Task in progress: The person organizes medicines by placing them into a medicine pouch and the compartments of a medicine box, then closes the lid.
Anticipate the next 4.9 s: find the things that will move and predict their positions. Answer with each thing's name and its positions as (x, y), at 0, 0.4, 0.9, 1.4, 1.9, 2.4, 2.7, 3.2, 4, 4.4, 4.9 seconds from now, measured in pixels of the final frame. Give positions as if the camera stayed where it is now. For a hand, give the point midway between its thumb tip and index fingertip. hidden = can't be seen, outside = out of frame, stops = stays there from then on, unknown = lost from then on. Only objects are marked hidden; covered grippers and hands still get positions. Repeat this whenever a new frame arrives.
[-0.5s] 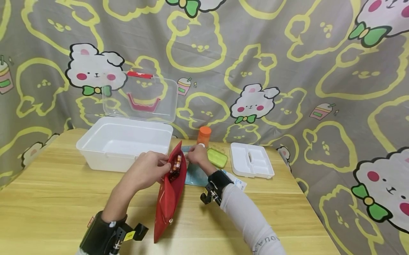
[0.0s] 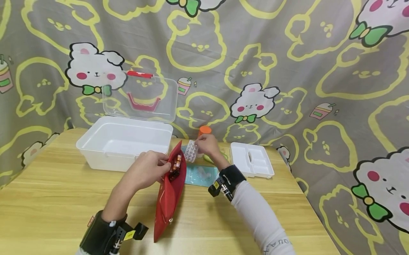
silver pill blister pack: (190, 151) (193, 151) (197, 149) (192, 149) (180, 159) (177, 166) (177, 167) hidden hidden hidden hidden
right hand: (196, 144) (200, 143) (203, 142) (198, 141) (183, 151) (180, 154) (179, 154) (182, 153) (203, 160) (217, 177) (223, 185)

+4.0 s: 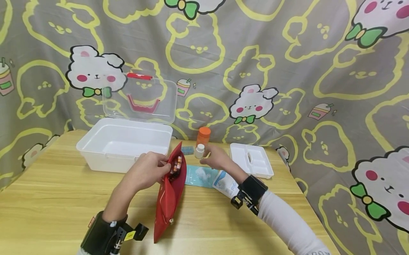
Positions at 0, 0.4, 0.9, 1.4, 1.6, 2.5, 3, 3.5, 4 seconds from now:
white and blue sachet: (226, 186) (226, 186) (227, 186) (227, 187) (226, 187) (229, 183) (232, 175) (226, 170) (214, 166)
right hand: (202, 161) (217, 177) (223, 185) (223, 186) (224, 187) (225, 185) (234, 168) (229, 160) (218, 153)

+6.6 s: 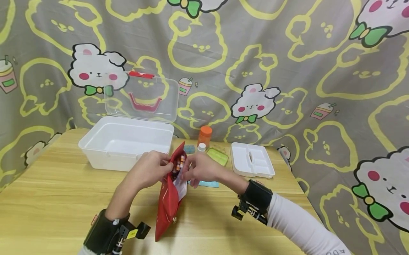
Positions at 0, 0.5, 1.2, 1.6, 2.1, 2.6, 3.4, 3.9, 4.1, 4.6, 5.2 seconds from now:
teal flat packet: (208, 183) (208, 183) (208, 183) (208, 183) (208, 183) (208, 183) (203, 177) (204, 178) (206, 178) (207, 177) (207, 170)
right hand: (182, 178) (178, 185) (177, 186) (186, 167) (201, 166) (199, 171) (200, 174) (205, 174) (207, 172) (209, 170) (210, 164)

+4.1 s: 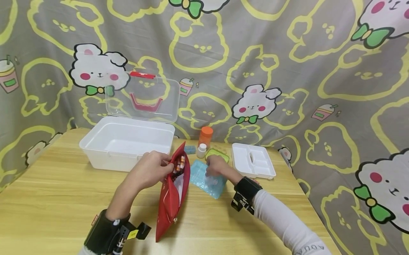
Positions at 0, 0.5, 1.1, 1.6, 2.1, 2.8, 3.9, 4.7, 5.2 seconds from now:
teal flat packet: (208, 179) (209, 179) (209, 173) (209, 167) (206, 167) (197, 176) hidden (167, 192) (168, 188)
right hand: (207, 173) (210, 171) (210, 164) (209, 160) (212, 159) (207, 158) (183, 172) (178, 178) (176, 174)

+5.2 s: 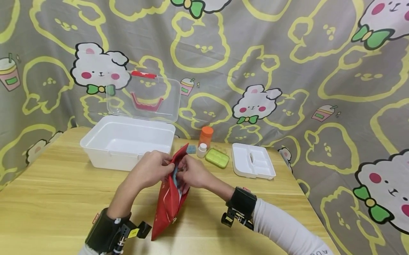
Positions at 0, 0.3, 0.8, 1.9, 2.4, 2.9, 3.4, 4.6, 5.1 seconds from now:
green pill case: (217, 158) (217, 158) (217, 158) (213, 155) (212, 156) (211, 157) (209, 162) (213, 173) (211, 171)
right hand: (177, 173) (177, 174) (181, 170) (213, 157) (213, 160) (213, 161) (211, 167) (214, 169) (211, 160)

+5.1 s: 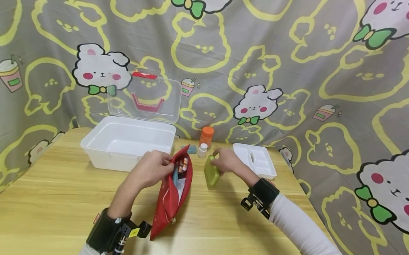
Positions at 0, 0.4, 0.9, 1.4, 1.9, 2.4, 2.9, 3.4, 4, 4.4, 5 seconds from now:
red zippered medicine pouch: (172, 194) (172, 194) (171, 194) (171, 195) (169, 195) (169, 195) (170, 193) (172, 192) (171, 191) (174, 188) (179, 180)
green pill case: (212, 171) (205, 164) (190, 171) (181, 178) (176, 181) (175, 182) (174, 183) (174, 182) (173, 183) (174, 186) (179, 178)
left hand: (173, 168) (173, 167) (173, 168) (173, 168) (172, 168) (171, 166) (170, 167) (171, 167) (171, 166) (175, 167) (177, 177)
right hand: (212, 160) (206, 153) (193, 158) (181, 168) (173, 176) (172, 178) (181, 170) (190, 156) (186, 155) (191, 156) (205, 154)

